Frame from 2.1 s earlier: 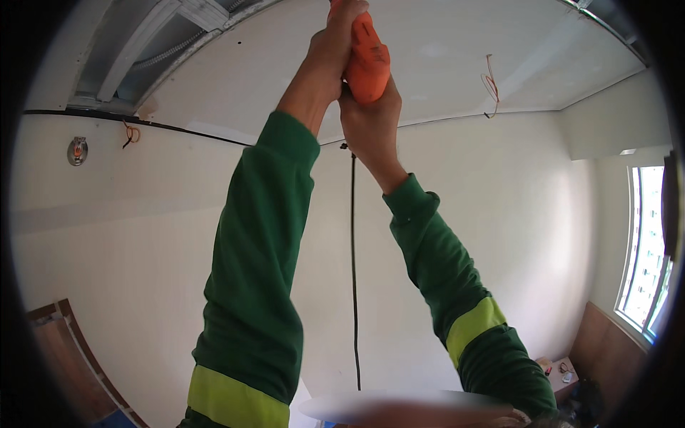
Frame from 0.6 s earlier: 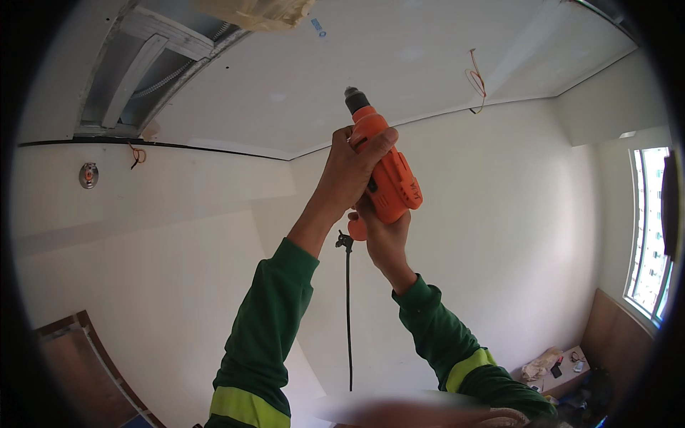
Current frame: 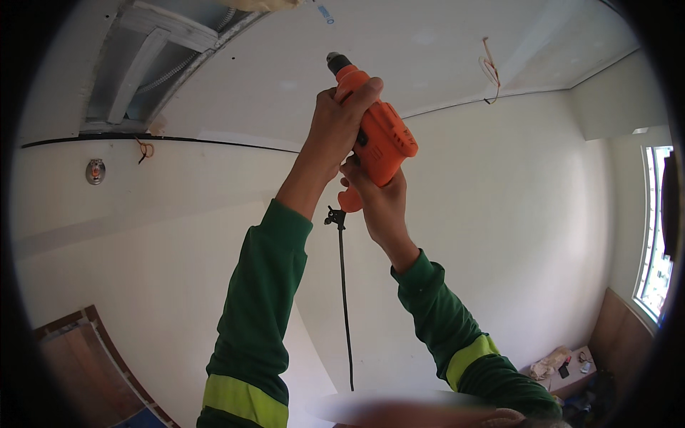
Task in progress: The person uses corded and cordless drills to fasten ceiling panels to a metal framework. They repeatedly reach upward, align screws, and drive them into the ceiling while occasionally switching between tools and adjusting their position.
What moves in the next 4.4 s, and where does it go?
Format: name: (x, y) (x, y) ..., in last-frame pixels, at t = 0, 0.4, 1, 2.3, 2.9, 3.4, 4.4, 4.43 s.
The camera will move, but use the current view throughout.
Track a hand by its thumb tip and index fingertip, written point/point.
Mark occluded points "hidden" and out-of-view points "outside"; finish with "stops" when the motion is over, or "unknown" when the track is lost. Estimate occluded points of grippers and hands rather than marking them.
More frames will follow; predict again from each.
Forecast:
orange corded drill: (375, 134) (390, 103) (392, 97) (376, 87) (366, 89) (357, 68) (388, 101) (393, 99)
left hand: (383, 81)/(373, 107) (400, 42)/(384, 65) (412, 37)/(376, 47) (395, 26)/(355, 37) (382, 32)/(355, 45) (330, 10)/(365, 36) (381, 55)/(377, 63) (388, 60)/(380, 64)
right hand: (351, 168)/(354, 152) (360, 133)/(359, 119) (360, 124)/(362, 109) (344, 109)/(349, 95) (328, 108)/(335, 95) (337, 102)/(357, 85) (360, 131)/(366, 112) (366, 134)/(370, 113)

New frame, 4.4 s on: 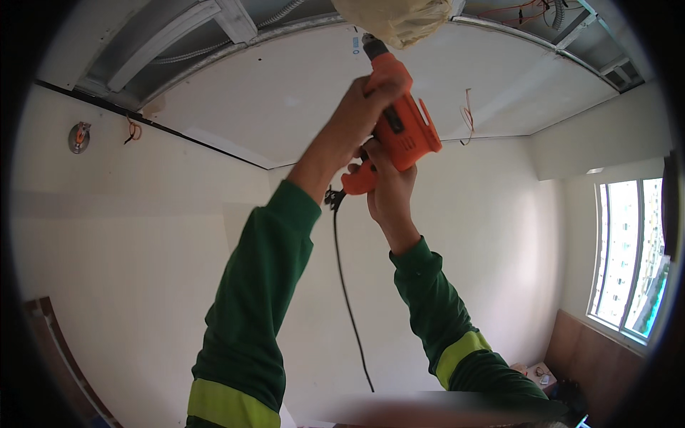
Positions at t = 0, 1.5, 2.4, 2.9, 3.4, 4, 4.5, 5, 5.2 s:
orange corded drill: (398, 124) (341, 407) (346, 421) outside (371, 421) (377, 427) outside outside outside
left hand: (410, 94)/(388, 95) (352, 405)/(342, 404) (358, 418)/(345, 410) outside/(359, 418) (383, 422)/(374, 410) (396, 427)/(382, 417) outside/(390, 424) outside/(394, 427) outside/(393, 427)
right hand: (372, 149)/(374, 133) (351, 401)/(353, 388) (343, 417)/(341, 405) (352, 425)/(348, 411) (367, 415)/(361, 405) (381, 425)/(375, 410) outside/(387, 417) outside/(376, 410) outside/(376, 406)

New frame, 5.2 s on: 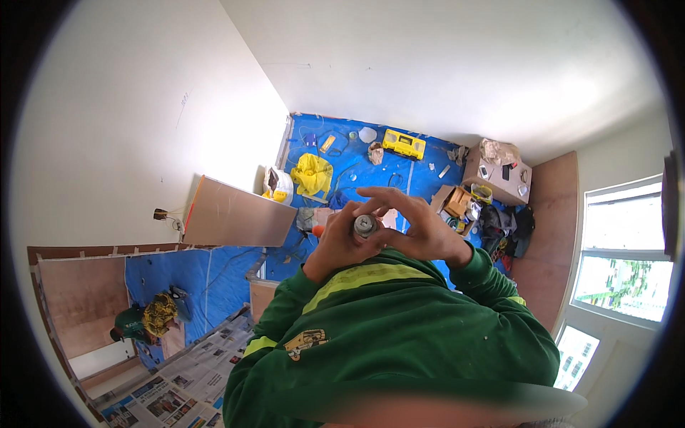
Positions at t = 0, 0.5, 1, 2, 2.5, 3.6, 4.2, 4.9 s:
right hand: (374, 249)/(358, 188) (378, 232)/(372, 166) (387, 210)/(385, 153) unknown

